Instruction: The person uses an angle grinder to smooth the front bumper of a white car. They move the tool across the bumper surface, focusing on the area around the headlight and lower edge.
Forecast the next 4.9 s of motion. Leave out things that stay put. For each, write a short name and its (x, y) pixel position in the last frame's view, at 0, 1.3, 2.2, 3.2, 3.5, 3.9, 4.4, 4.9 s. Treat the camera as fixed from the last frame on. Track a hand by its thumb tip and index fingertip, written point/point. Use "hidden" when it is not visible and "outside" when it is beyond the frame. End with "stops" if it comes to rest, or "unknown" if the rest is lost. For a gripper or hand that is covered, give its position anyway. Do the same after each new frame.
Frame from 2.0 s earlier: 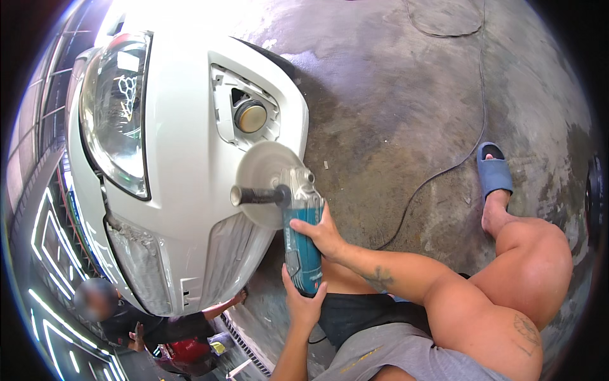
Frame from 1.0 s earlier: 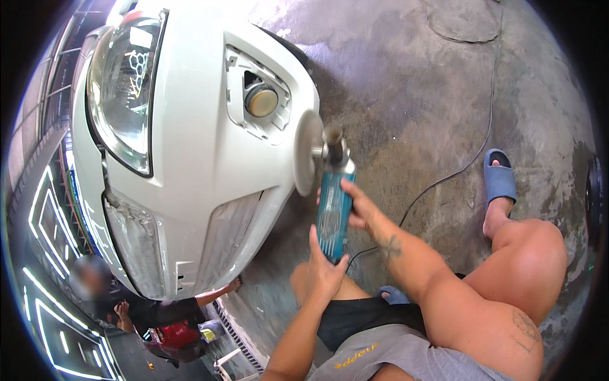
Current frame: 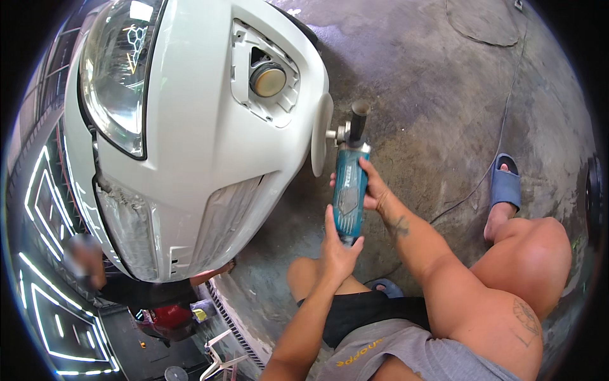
teal angle grinder with polishing pad: (350, 167) (319, 215) (318, 166) (302, 185) (278, 210) (302, 184) (321, 166) (316, 171)
left hand: (363, 240)/(327, 207) (315, 285)/(287, 254) (325, 255)/(291, 220) (314, 270)/(278, 239) (297, 292)/(255, 267) (321, 277)/(280, 248) (334, 256)/(300, 225) (323, 263)/(287, 231)
right hand: (363, 156)/(337, 168) (330, 216)/(305, 224) (311, 171)/(327, 156) (296, 192)/(312, 171) (278, 229)/(279, 198) (296, 195)/(305, 174) (308, 170)/(331, 152) (305, 179)/(321, 161)

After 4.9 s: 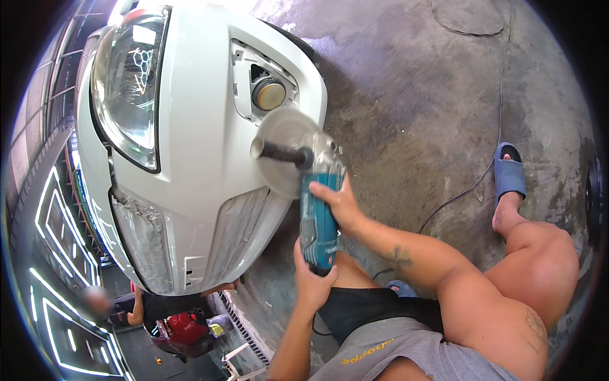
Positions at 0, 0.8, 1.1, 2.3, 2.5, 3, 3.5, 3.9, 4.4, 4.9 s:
teal angle grinder with polishing pad: (320, 179) (309, 219) (308, 211) (355, 100) (349, 108) (270, 99) (304, 138) (245, 82) (219, 139) (227, 20)
left hand: (334, 268)/(297, 239) (307, 295)/(279, 265) (310, 288)/(282, 259) (398, 172)/(347, 154) (386, 192)/(331, 170) (320, 211)/(255, 187) (340, 242)/(283, 217) (337, 190)/(256, 192) (355, 221)/(330, 221) (339, 66)/(267, 93)
right hand: (310, 187)/(325, 170) (300, 232)/(307, 216) (295, 223)/(310, 202) (361, 96)/(349, 109) (350, 97)/(345, 106) (270, 78)/(293, 85) (301, 129)/(312, 124) (252, 41)/(266, 57) (239, 117)/(245, 85) (218, 8)/(234, 16)

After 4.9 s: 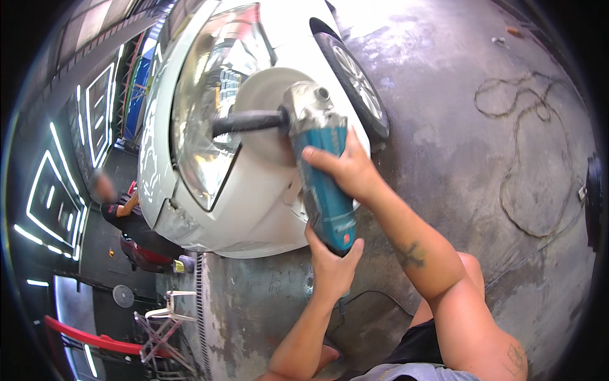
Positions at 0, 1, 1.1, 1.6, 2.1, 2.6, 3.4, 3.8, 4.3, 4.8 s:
teal angle grinder with polishing pad: (316, 138) (290, 235) (300, 227) (331, 172) (342, 160) (338, 192) (286, 248) (295, 247) (342, 164) (337, 161)
left hand: (359, 242)/(308, 218) (332, 292)/(307, 275) (336, 288)/(311, 272) (353, 256)/(322, 240) (371, 246)/(332, 230) (365, 257)/(340, 241) (346, 266)/(329, 248) (366, 267)/(345, 255) (396, 234)/(366, 217) (383, 185)/(348, 176)
right hand: (306, 152)/(327, 127) (275, 274)/(297, 223) (282, 265)/(305, 217) (322, 194)/(337, 159) (337, 176)/(347, 148) (315, 236)/(336, 185) (283, 280)/(287, 233) (324, 283)/(318, 231) (357, 220)/(361, 167) (369, 216)/(360, 168)

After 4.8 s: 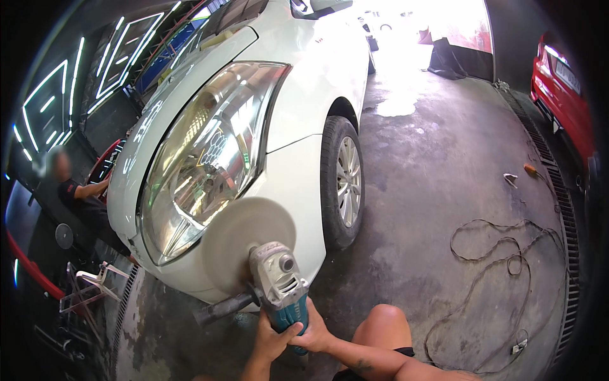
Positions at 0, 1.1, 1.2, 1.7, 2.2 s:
teal angle grinder with polishing pad: (276, 281) (240, 306) (204, 318) (179, 318) (290, 269)
left hand: (301, 325)/(280, 296) (271, 342)/(290, 301) (226, 346)/(249, 305) (186, 342)/(211, 309) (332, 307)/(329, 279)
right hand: (282, 337)/(295, 291) (286, 360)/(272, 293) (252, 363)/(226, 303) (220, 361)/(202, 307) (344, 342)/(340, 270)

